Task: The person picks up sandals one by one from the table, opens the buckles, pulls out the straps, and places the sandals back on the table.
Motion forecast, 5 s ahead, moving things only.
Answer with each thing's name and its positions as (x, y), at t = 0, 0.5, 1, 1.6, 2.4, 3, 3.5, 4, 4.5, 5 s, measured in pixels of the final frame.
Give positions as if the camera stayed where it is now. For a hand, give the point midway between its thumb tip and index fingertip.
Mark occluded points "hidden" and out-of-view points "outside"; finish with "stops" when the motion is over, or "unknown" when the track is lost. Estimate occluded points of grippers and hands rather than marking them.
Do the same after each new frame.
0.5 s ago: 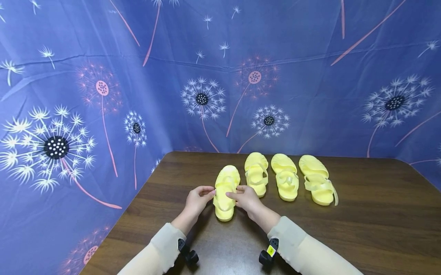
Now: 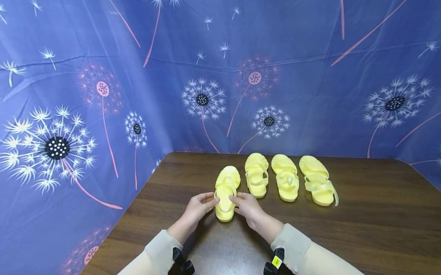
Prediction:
yellow sandal: (226, 193) (226, 193) (226, 193) (226, 192) (226, 189) (227, 187) (227, 185) (228, 182) (227, 180) (228, 178)
left hand: (221, 199) (222, 204) (222, 206) (223, 204) (223, 200) (224, 199) (224, 196) (225, 193) (225, 190) (226, 187)
right hand: (237, 198) (236, 203) (236, 205) (235, 202) (236, 199) (235, 197) (236, 195) (236, 192) (235, 189) (236, 186)

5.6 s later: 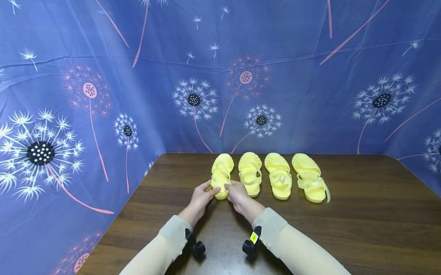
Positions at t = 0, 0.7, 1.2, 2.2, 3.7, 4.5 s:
left hand: (220, 185) (220, 183) (220, 183) (219, 181) (226, 168) (238, 170)
right hand: (231, 184) (231, 182) (231, 181) (232, 180) (240, 163) (258, 161)

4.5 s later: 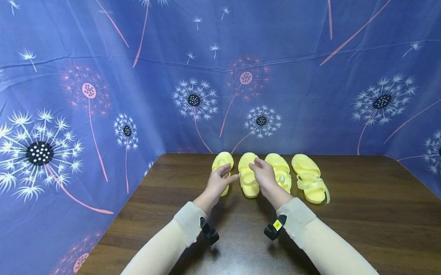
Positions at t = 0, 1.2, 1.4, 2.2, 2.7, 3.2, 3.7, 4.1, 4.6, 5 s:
yellow sandal: (249, 175) (249, 175) (250, 175) (250, 175) (250, 176) (250, 179) (250, 183) (251, 186) (251, 189) (250, 192)
left hand: (238, 170) (245, 177) (247, 178) (248, 181) (249, 182) (249, 185) (248, 189) (249, 193) (249, 198) (249, 202)
right hand: (258, 161) (264, 171) (264, 174) (263, 178) (262, 180) (262, 182) (263, 186) (263, 190) (263, 195) (263, 197)

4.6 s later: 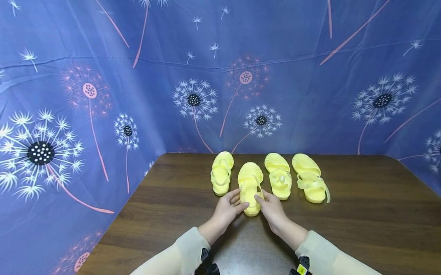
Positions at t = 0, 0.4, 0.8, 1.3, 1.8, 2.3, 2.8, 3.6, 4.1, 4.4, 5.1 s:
left hand: (249, 198) (249, 201) (248, 203) (248, 206) (248, 208) (245, 205) (245, 202) (245, 200) (243, 200) (243, 200) (244, 204)
right hand: (263, 194) (262, 197) (262, 199) (264, 202) (264, 203) (264, 193) (260, 182) (244, 181) (242, 191) (242, 193) (243, 198)

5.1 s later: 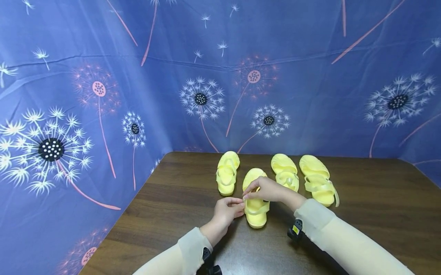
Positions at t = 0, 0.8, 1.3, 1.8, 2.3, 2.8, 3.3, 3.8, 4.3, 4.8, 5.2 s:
left hand: (249, 206) (249, 206) (248, 204) (248, 208) (249, 208) (248, 207) (248, 205) (249, 201) (249, 200) (249, 197) (250, 201)

